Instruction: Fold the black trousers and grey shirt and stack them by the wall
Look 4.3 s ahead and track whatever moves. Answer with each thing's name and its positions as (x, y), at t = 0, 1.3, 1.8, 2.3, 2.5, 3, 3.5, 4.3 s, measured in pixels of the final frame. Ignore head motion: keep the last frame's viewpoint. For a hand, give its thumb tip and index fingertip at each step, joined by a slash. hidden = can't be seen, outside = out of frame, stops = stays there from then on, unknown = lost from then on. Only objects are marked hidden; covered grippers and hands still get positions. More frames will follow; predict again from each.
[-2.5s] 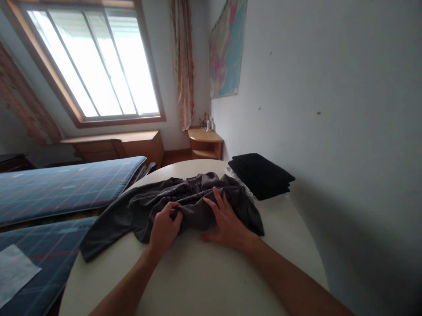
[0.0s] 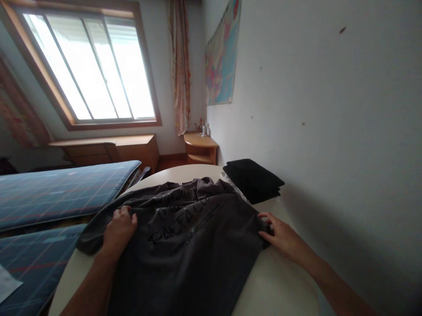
grey printed T-shirt: (188, 239) (191, 245) (185, 247) (188, 249) (189, 249) (183, 242) (183, 237) (181, 235)
left hand: (135, 213)/(130, 210) (141, 226)/(143, 223) outside unknown
right hand: (260, 229)/(257, 219) (279, 236)/(275, 229) (258, 288)/(249, 284) unknown

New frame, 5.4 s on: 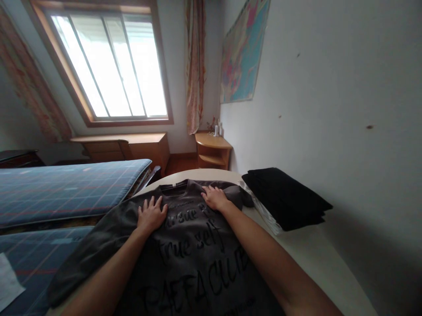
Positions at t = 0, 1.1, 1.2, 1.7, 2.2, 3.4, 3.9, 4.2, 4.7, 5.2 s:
left hand: (166, 205)/(161, 197) (185, 211)/(180, 201) (183, 213)/(178, 202) (181, 214)/(176, 203) stops
right hand: (202, 193)/(203, 188) (227, 196)/(231, 191) (226, 198)/(224, 191) (224, 196)/(229, 185) (235, 166)/(243, 158) (208, 192)/(211, 186) (234, 187)/(234, 182) (234, 188)/(231, 181) (218, 178)/(212, 177) (204, 207)/(207, 204)

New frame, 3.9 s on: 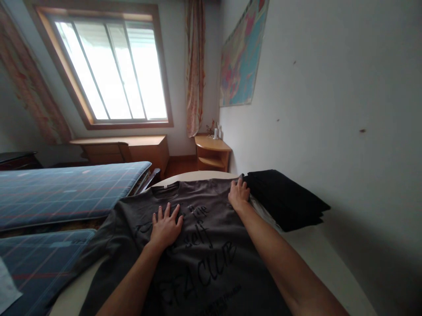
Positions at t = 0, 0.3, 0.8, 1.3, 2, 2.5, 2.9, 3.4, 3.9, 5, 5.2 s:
grey printed T-shirt: (194, 256) (194, 256) (194, 257) (193, 258) (193, 257) (192, 258) (192, 257) (193, 256) (194, 253) (198, 249) (199, 247)
right hand: (234, 189)/(233, 184) (234, 189)/(231, 183) (218, 180)/(213, 179) (205, 209)/(208, 206) (194, 213)/(202, 195) (191, 208)/(195, 209) (202, 202)/(209, 192) (223, 201)/(227, 202) (226, 198)/(229, 192) (237, 208)/(228, 201) (237, 208)/(228, 202)

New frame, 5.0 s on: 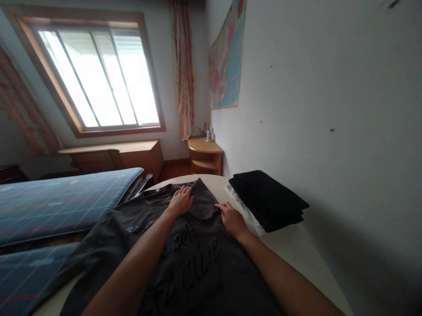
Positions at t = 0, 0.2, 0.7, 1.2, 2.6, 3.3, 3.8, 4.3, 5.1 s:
grey printed T-shirt: (185, 256) (185, 254) (186, 254) (182, 253) (182, 254) (179, 258) (174, 261) (162, 264) (156, 278)
left hand: (193, 196)/(193, 188) (197, 191)/(193, 185) (200, 194)/(204, 182) (205, 188)/(207, 188) (198, 187)/(194, 182) (191, 185)/(187, 174) (186, 194)/(180, 183) (177, 198)/(175, 188) (173, 214)/(171, 201)
right hand: (223, 211)/(215, 205) (223, 211)/(214, 205) (224, 211)/(214, 203) (213, 218)/(204, 212) (214, 218)/(205, 213) (213, 226)/(211, 214) (207, 239)/(205, 235) outside/(196, 279) outside

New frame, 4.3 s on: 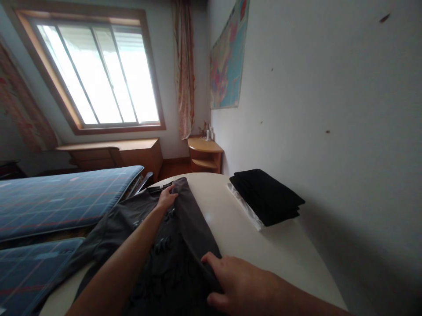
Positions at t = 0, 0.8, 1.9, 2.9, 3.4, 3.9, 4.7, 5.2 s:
grey printed T-shirt: (168, 255) (164, 266) (166, 263) (165, 263) (164, 266) (164, 265) (179, 249) (195, 247)
left hand: (180, 195)/(177, 185) (176, 209)/(174, 198) (177, 208)/(173, 201) (176, 207)/(172, 200) (175, 205)/(173, 199) (181, 205)/(186, 198) (209, 194)/(212, 193) (232, 198)/(231, 192)
right hand: (212, 305)/(202, 266) outside (206, 247)/(202, 231) (209, 234)/(208, 229) (209, 242)/(212, 235) (208, 237)/(215, 239) (244, 277)/(243, 266) outside/(252, 250)

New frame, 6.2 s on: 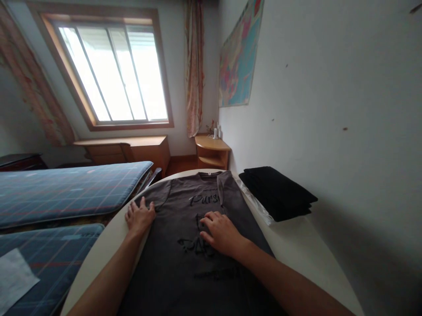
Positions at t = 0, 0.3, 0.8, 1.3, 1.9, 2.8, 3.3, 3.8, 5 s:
grey printed T-shirt: (201, 244) (201, 244) (202, 244) (201, 243) (202, 242) (205, 238) (205, 235) (206, 235) (209, 236)
left hand: (152, 202)/(142, 199) (142, 202)/(141, 196) (171, 208)/(177, 197) (174, 205)/(177, 202) (169, 210)/(173, 195) (168, 209)/(169, 210) (166, 211)/(168, 209) (162, 206)/(163, 202) (188, 205)/(191, 200)
right hand: (201, 234)/(200, 224) (200, 232)/(199, 222) (201, 232)/(199, 223) (196, 213)/(197, 206) (194, 192)/(193, 185) (170, 196)/(169, 190) (166, 190)/(169, 184) (169, 189)/(173, 185) (184, 186)/(186, 186)

